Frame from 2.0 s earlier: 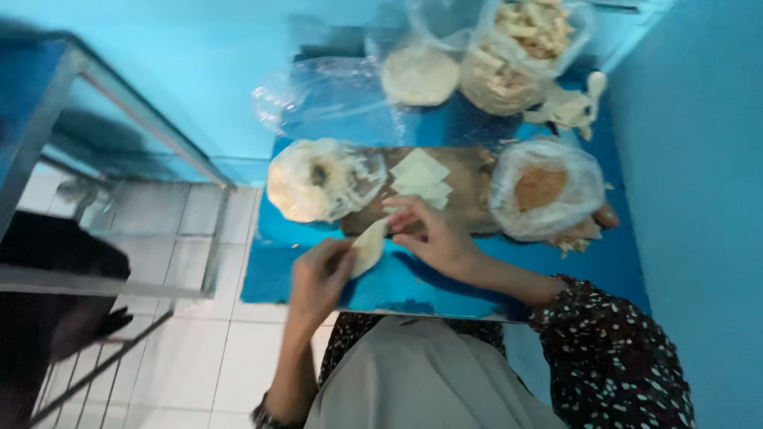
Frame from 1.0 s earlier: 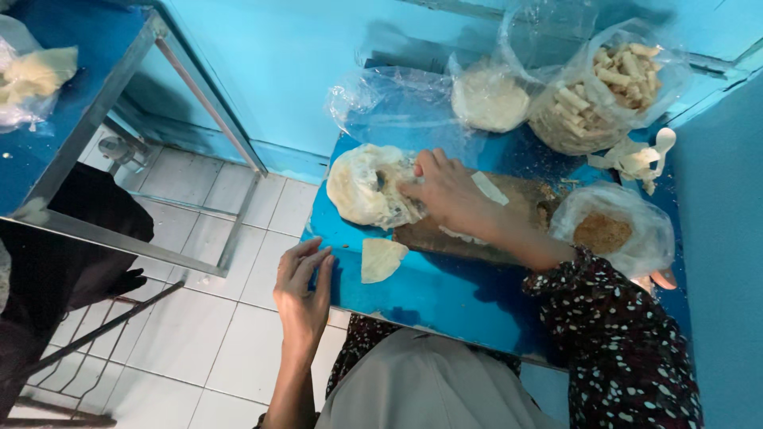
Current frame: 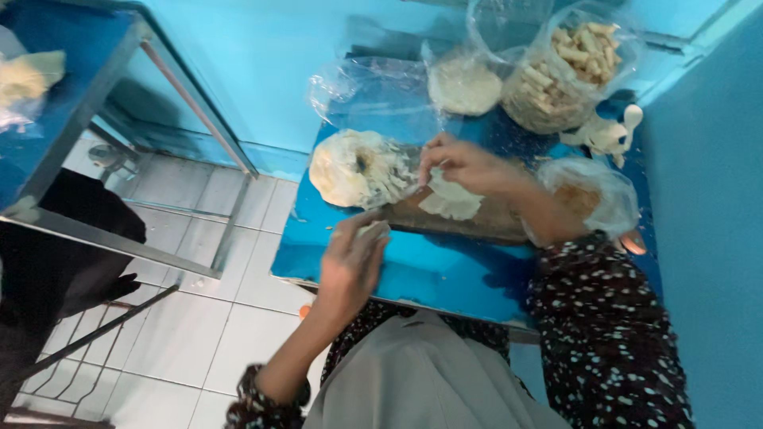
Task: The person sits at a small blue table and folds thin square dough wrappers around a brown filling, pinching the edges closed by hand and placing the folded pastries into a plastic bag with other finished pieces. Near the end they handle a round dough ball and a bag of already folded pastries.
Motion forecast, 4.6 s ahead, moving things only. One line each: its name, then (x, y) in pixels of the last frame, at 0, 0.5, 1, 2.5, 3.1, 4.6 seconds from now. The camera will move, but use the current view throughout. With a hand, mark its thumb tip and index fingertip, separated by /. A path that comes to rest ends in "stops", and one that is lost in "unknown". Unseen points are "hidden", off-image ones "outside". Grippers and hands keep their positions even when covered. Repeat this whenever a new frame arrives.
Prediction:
left hand: (384, 243)/(382, 226) (437, 205)/(435, 183) stops
right hand: (445, 180)/(424, 183) (487, 193)/(457, 182) (478, 178)/(452, 160) (495, 153)/(460, 151) (479, 163)/(468, 143) (462, 154)/(461, 147)

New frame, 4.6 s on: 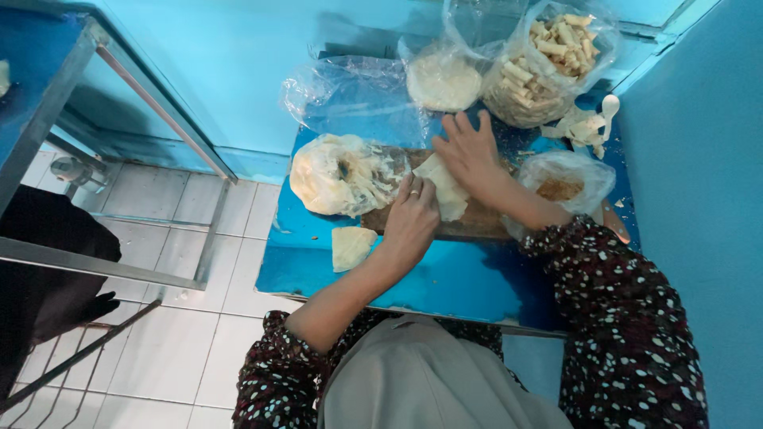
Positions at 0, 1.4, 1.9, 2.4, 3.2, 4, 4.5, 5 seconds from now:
thin dough wrapper: (452, 207) (452, 207) (449, 205) (446, 203) (450, 203) (444, 203) (440, 194) (439, 193)
left hand: (427, 212)/(423, 191) (408, 202)/(401, 198) (404, 203)/(400, 197) (405, 208)/(405, 201) (415, 212)/(430, 191) (423, 211)/(421, 207) (422, 208)/(421, 201) (422, 200)/(416, 199)
right hand: (446, 154)/(445, 146) (521, 194)/(538, 173) (438, 222)/(430, 211) (462, 201)/(466, 181) (455, 204)/(458, 180) (444, 202)/(453, 175) (438, 209)/(441, 185) (434, 195)/(441, 175)

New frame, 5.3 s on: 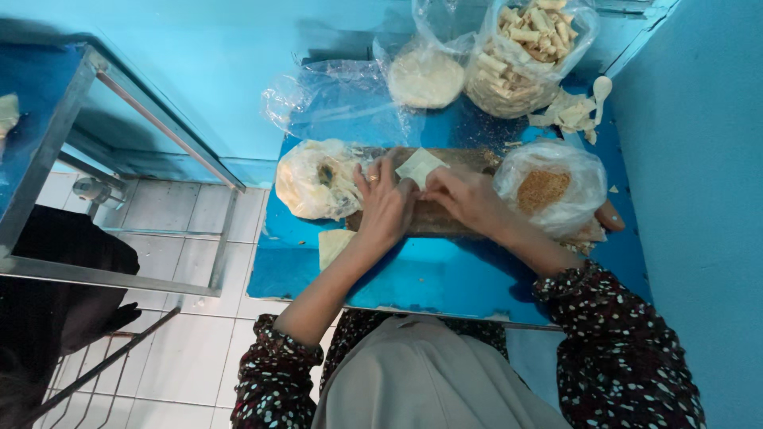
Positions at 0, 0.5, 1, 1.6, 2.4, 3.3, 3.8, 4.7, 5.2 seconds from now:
thin dough wrapper: (420, 192) (419, 185) (420, 185) (421, 183) (421, 183) (421, 184) (426, 183) (424, 177) (426, 161)
left hand: (416, 194)/(411, 188) (414, 188)/(410, 183) (414, 196)/(415, 189) (421, 195)/(415, 190) (424, 197)/(418, 190) (417, 192)/(414, 190) (422, 191)/(418, 186) (415, 185)/(413, 179) (411, 185)/(414, 151)
right hand: (426, 197)/(435, 184) (425, 191)/(428, 181) (430, 179)/(432, 167) (429, 188)/(431, 170) (431, 195)/(432, 174) (433, 193)/(431, 170) (431, 182)/(438, 168) (427, 181)/(431, 170) (426, 158)/(431, 142)

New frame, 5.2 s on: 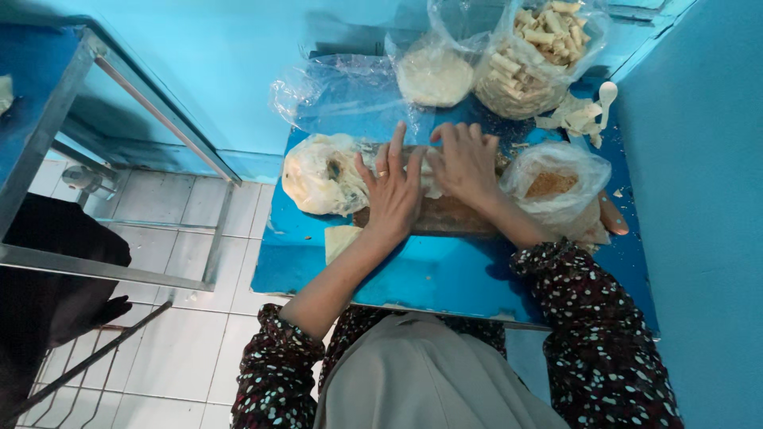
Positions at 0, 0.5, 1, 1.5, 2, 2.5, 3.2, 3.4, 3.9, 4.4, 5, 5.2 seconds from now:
thin dough wrapper: (429, 157) (426, 153) (454, 145) (453, 216) (424, 214) (431, 209) (419, 214) (418, 214) (418, 214) hidden hidden hidden
knife with wooden handle: (609, 212) (609, 212) (609, 212) (609, 212) (609, 212) (602, 170) (486, 236) (474, 239) (457, 246) (579, 243) (607, 151) (605, 152)
left hand: (414, 181)/(418, 147) (423, 190)/(413, 152) (423, 185)/(417, 167) (453, 226)/(457, 198) (413, 218)/(410, 199) (421, 223)/(427, 207) (414, 221)/(414, 215) (412, 224)/(412, 213) (411, 234)/(414, 213) (411, 209)/(409, 196) (520, 8)/outside (549, 12)/(558, 1)
right hand: (429, 154)/(435, 139) (431, 178)/(427, 140) (461, 154)/(472, 106) (467, 224)/(482, 168) (608, 194)/(628, 162) (600, 194)/(612, 159) (502, 288)/(517, 243) (486, 289)/(493, 242) (466, 292)/(470, 253) (580, 284)/(594, 243) (587, 209)/(609, 159) (588, 211)/(603, 165)

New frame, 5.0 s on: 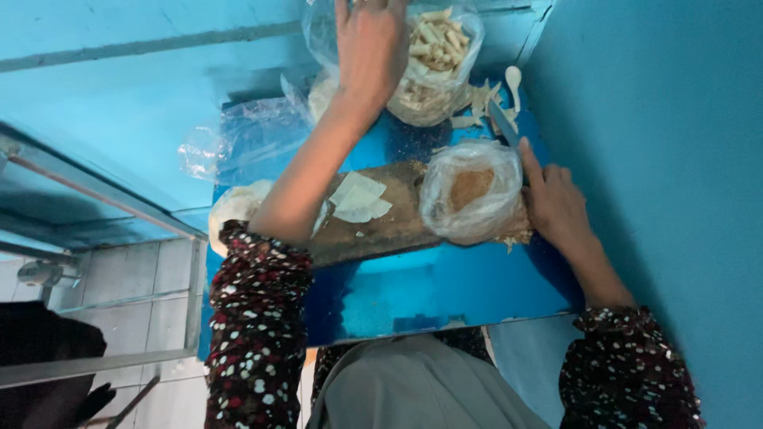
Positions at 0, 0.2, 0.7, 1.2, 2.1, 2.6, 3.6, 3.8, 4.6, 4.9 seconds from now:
knife with wooden handle: (514, 141) (511, 143) (502, 154) stops
left hand: (400, 26)/(405, 1) (429, 24)/(435, 11) (343, 106)/(344, 85) (322, 214)/(321, 204) (360, 234)/(357, 227) (358, 233)/(352, 222) (344, 212)/(338, 206) (350, 214)/(342, 209) (352, 218)/(366, 196) (357, 212)/(361, 203)
right hand: (525, 194)/(528, 143) (525, 196)/(523, 151) (543, 192)/(555, 132) (369, 238)/(345, 210) (463, 200)/(452, 176) (465, 197)/(459, 161) (390, 197)/(386, 171) (396, 205)/(391, 173) (389, 204)/(390, 170) (377, 206)/(382, 171)

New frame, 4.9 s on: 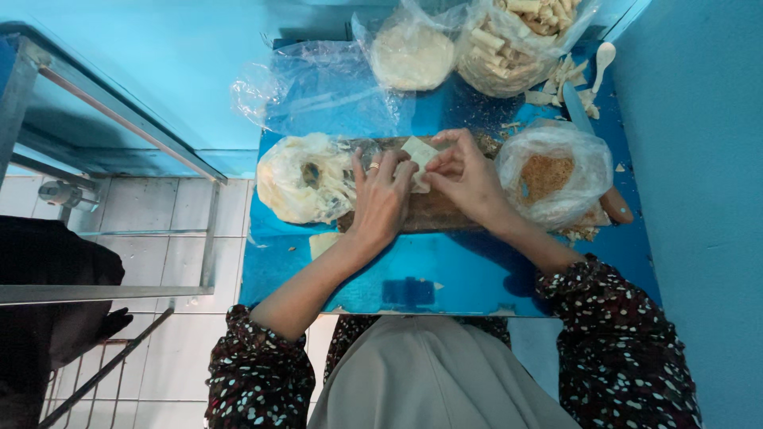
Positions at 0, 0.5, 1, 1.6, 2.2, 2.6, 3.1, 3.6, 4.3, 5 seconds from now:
left hand: (407, 181)/(413, 172) (406, 183)/(404, 177) (408, 173)/(405, 169) (409, 176)/(405, 171) (404, 172)/(409, 162) (413, 174)/(417, 157) (395, 191)/(409, 168) (396, 183)/(409, 164) (398, 185)/(401, 167) (399, 174)/(398, 169)
right hand: (428, 177)/(439, 140) (423, 195)/(424, 153) (421, 169)/(425, 137) (421, 166)/(430, 137) (423, 157)/(429, 134) (420, 161)/(434, 134) (418, 160)/(429, 137) (414, 162)/(428, 144) (415, 162)/(430, 145) (420, 167)/(427, 147)

